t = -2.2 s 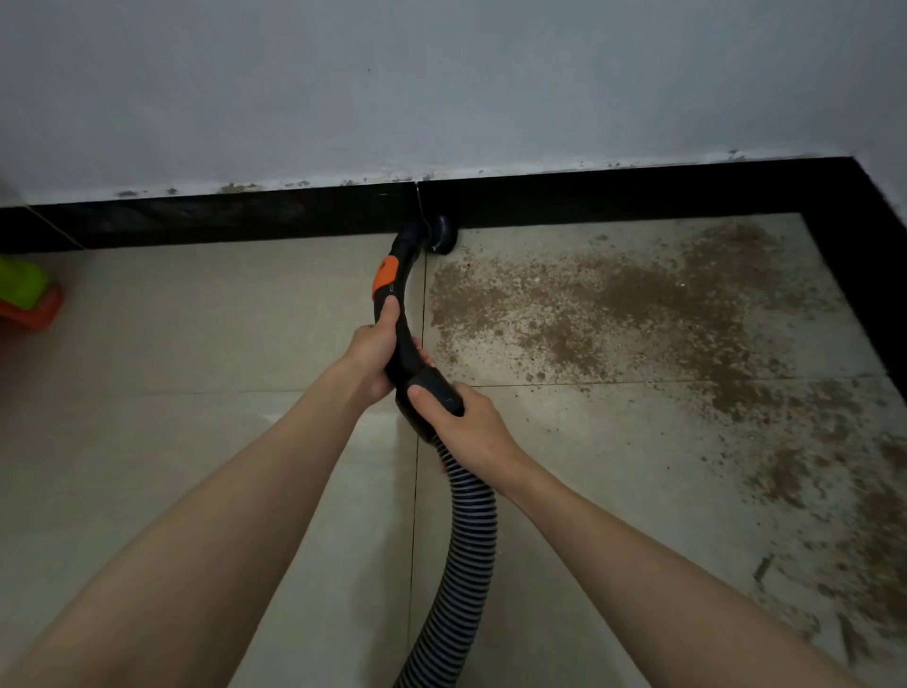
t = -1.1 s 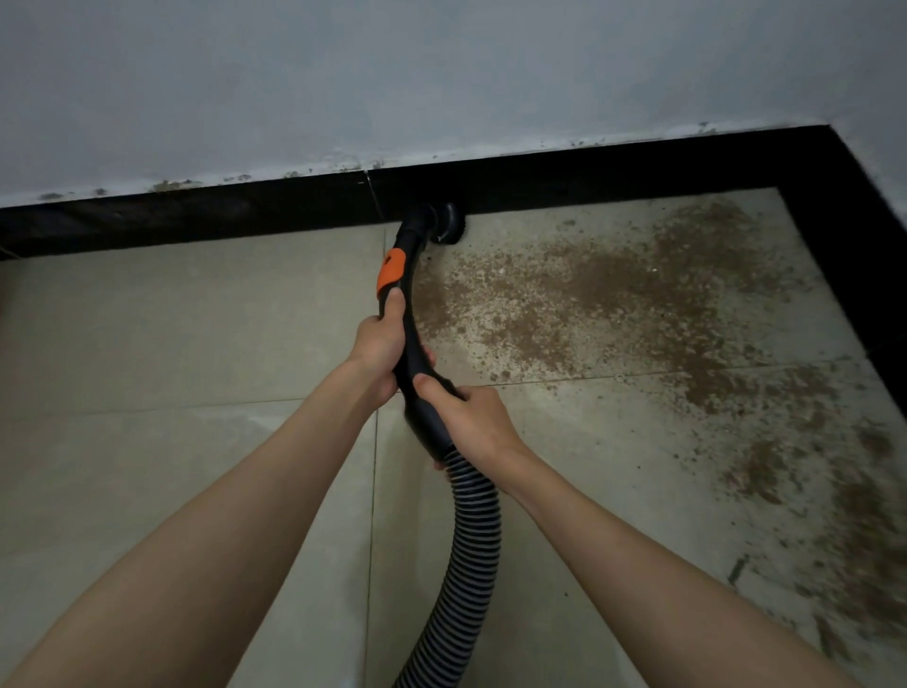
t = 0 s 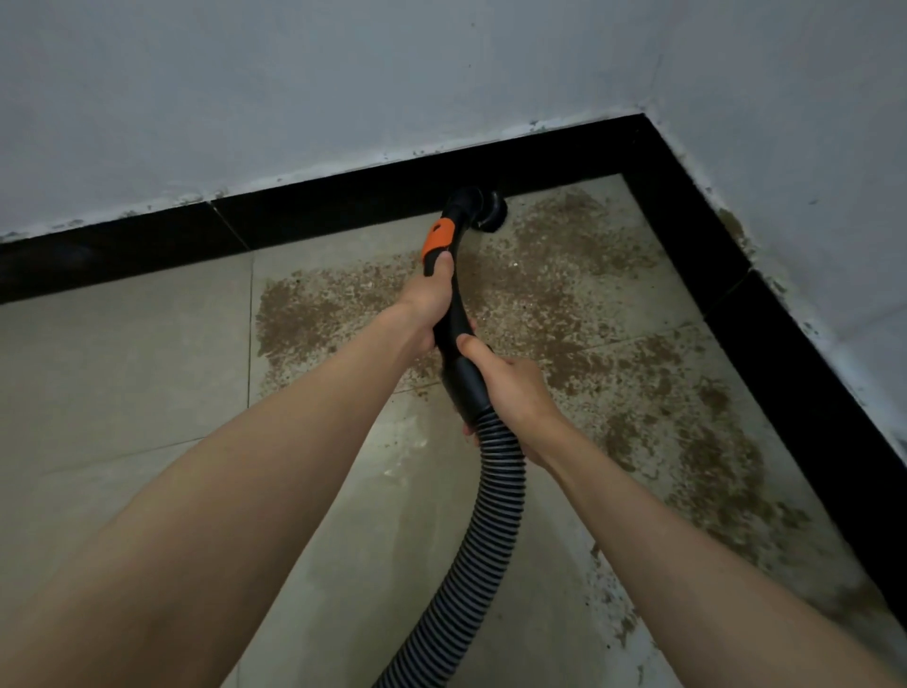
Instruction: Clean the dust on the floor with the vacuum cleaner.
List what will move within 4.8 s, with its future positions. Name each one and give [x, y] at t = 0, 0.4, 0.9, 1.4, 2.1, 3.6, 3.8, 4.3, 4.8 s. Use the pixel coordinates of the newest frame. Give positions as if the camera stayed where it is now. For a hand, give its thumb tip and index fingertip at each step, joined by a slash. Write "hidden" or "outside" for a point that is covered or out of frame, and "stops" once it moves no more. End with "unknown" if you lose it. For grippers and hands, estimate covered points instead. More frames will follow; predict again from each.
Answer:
black vacuum hose with orange-marked handle and brush nozzle: [453, 323] [386, 345] [185, 399] [196, 433] [226, 431] [294, 402] [312, 397] [400, 368] [469, 351]
left hand: [450, 254]/[454, 289] [373, 270]/[384, 300] [157, 331]/[197, 358] [174, 370]/[212, 393] [201, 366]/[232, 391] [286, 322]/[308, 362] [313, 306]/[326, 347] [398, 280]/[410, 319] [472, 266]/[477, 308]
right hand: [451, 338]/[452, 381] [386, 361]/[395, 403] [157, 428]/[199, 460] [167, 461]/[198, 490] [195, 458]/[227, 490] [277, 419]/[310, 473] [299, 414]/[331, 470] [393, 382]/[420, 436] [463, 363]/[490, 417]

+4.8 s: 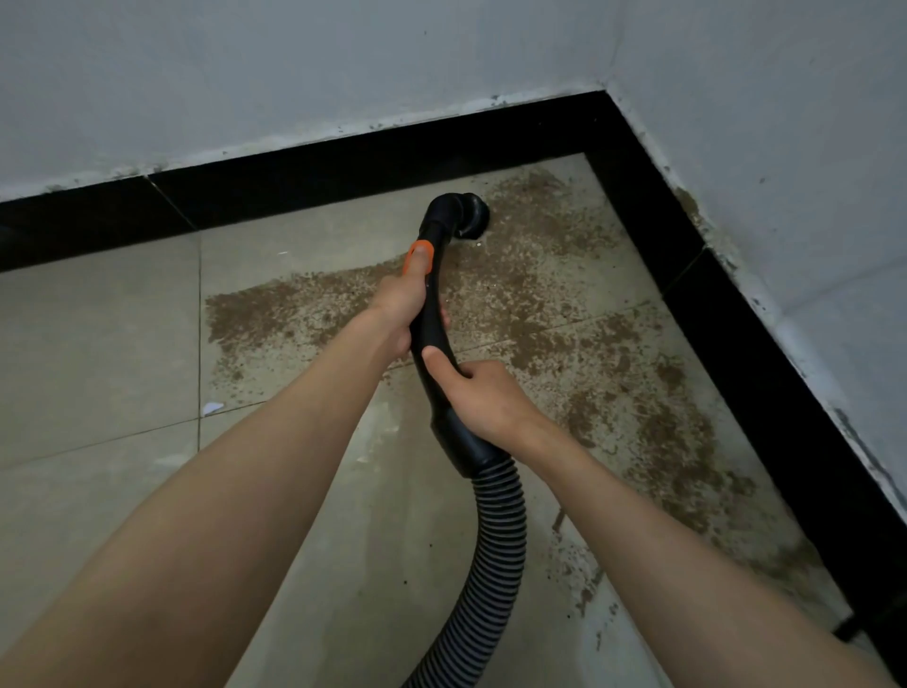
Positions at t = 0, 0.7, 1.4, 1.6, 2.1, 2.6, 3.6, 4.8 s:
black vacuum hose with orange-marked handle and brush nozzle: [429, 332] [226, 385] [124, 463] [136, 466] [184, 435] [115, 437] [338, 385] [301, 369]
left hand: [432, 245]/[439, 288] [216, 288]/[245, 329] [103, 372]/[150, 405] [112, 374]/[158, 420] [169, 344]/[202, 390] [97, 349]/[135, 393] [323, 298]/[351, 336] [289, 282]/[313, 324]
right hand: [423, 345]/[451, 398] [193, 414]/[220, 475] [81, 498]/[138, 548] [95, 499]/[158, 541] [146, 465]/[193, 515] [67, 469]/[129, 513] [314, 409]/[347, 462] [284, 387]/[305, 443]

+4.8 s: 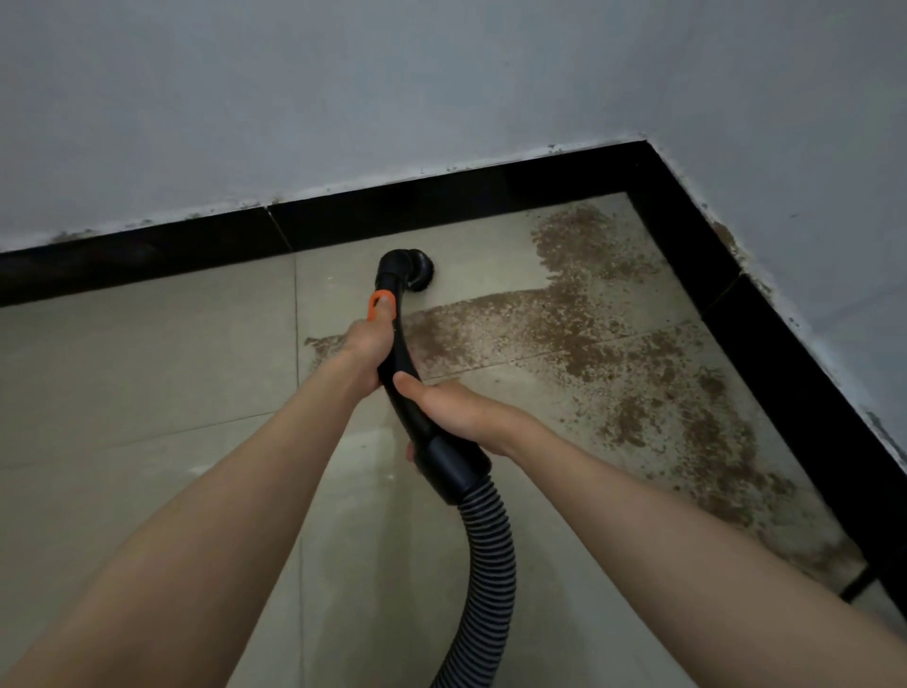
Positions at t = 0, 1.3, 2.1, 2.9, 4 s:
black vacuum hose with orange-marked handle and brush nozzle: [398, 363] [357, 435] [465, 366] [494, 377] [495, 387]
left hand: [389, 293]/[400, 330] [343, 361]/[361, 398] [448, 302]/[463, 340] [481, 308]/[493, 347] [481, 312]/[488, 349]
right hand: [394, 373]/[407, 421] [337, 453]/[368, 507] [456, 382]/[477, 428] [487, 389]/[506, 442] [490, 400]/[506, 461]

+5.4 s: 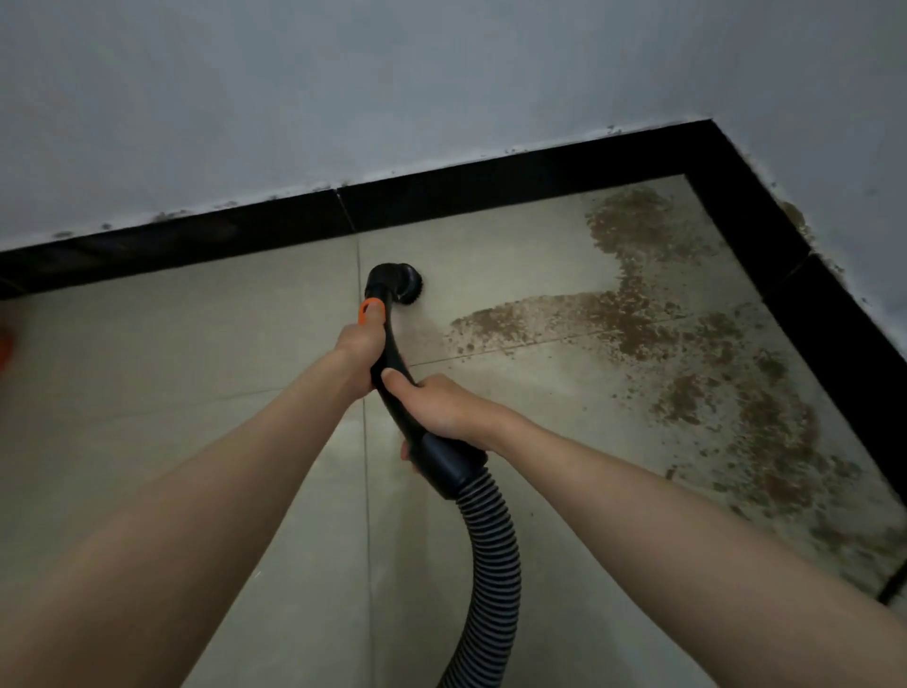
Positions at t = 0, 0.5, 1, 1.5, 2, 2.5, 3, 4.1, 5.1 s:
black vacuum hose with orange-marked handle and brush nozzle: [391, 360] [329, 423] [342, 439] [350, 427] [359, 472] [378, 528] [403, 534] [420, 433] [500, 401]
left hand: [380, 301]/[388, 336] [320, 363]/[337, 393] [327, 373]/[348, 401] [340, 366]/[357, 395] [356, 410]/[363, 435] [357, 437]/[376, 464] [390, 448]/[406, 486] [415, 360]/[429, 397] [485, 337]/[498, 368]
right hand: [379, 373]/[403, 418] [314, 443]/[349, 491] [324, 463]/[362, 516] [334, 450]/[370, 499] [348, 495]/[389, 552] [358, 565]/[399, 622] [383, 563]/[421, 612] [406, 446]/[429, 487] [491, 412]/[523, 452]

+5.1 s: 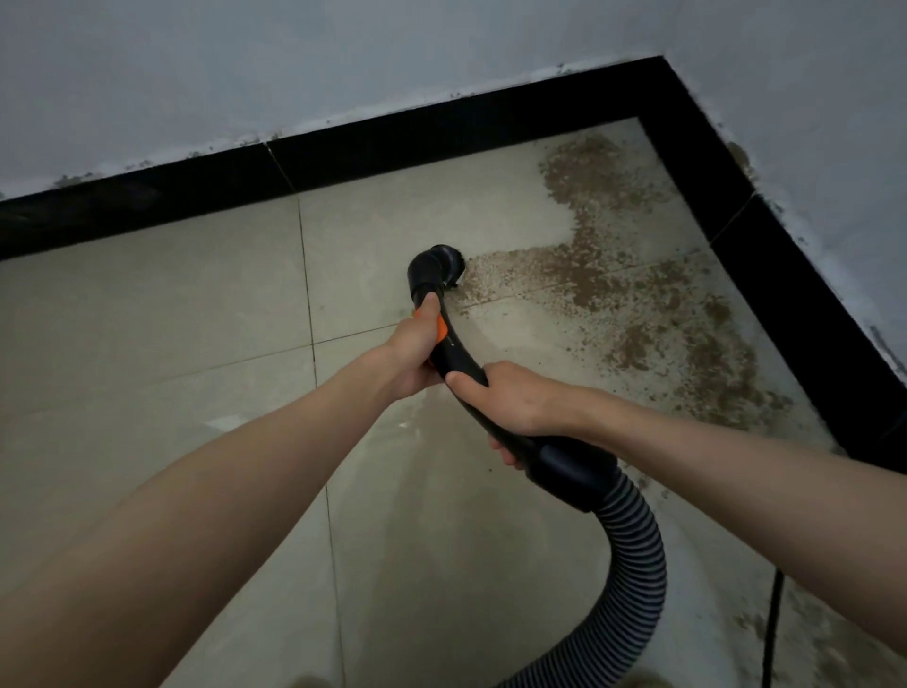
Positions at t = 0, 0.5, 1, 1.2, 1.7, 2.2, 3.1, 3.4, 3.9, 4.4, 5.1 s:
black vacuum hose with orange-marked handle and brush nozzle: [455, 360] [522, 341] [573, 319] [554, 318] [392, 386] [397, 439] [471, 395] [502, 374] [566, 350] [547, 347] [426, 484]
left hand: [438, 296]/[454, 328] [512, 276]/[523, 310] [576, 253]/[580, 294] [553, 251]/[560, 290] [370, 318]/[390, 344] [370, 370]/[394, 398] [463, 325]/[476, 362] [499, 305]/[510, 343] [569, 283]/[573, 324] [551, 278]/[556, 320] [403, 409]/[407, 436]
right hand: [444, 371]/[478, 409] [515, 350]/[537, 395] [564, 324]/[576, 375] [546, 322]/[558, 369] [381, 400]/[416, 429] [381, 458]/[422, 497] [458, 410]/[488, 461] [488, 386]/[510, 439] [554, 359]/[567, 411] [535, 356]/[548, 406] [416, 506]/[458, 543]

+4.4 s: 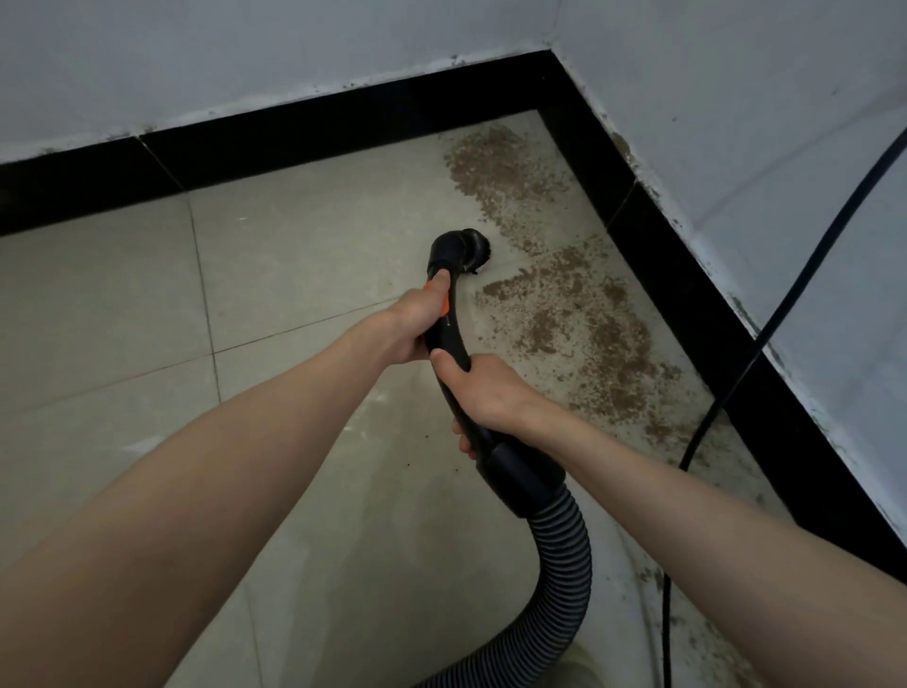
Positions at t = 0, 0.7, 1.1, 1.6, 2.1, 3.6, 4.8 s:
black vacuum hose with orange-marked handle and brush nozzle: [446, 339] [326, 490] [376, 463] [468, 400] [406, 449] [427, 303] [366, 285]
left hand: [448, 270]/[456, 311] [303, 415]/[308, 442] [350, 385]/[372, 418] [457, 324]/[471, 366] [375, 369]/[397, 400] [421, 181]/[424, 221] [352, 212]/[370, 241]
right hand: [431, 349]/[449, 397] [309, 514]/[357, 546] [357, 490]/[401, 533] [456, 414]/[483, 466] [391, 469]/[426, 508] [419, 383]/[440, 356] [368, 306]/[383, 334]

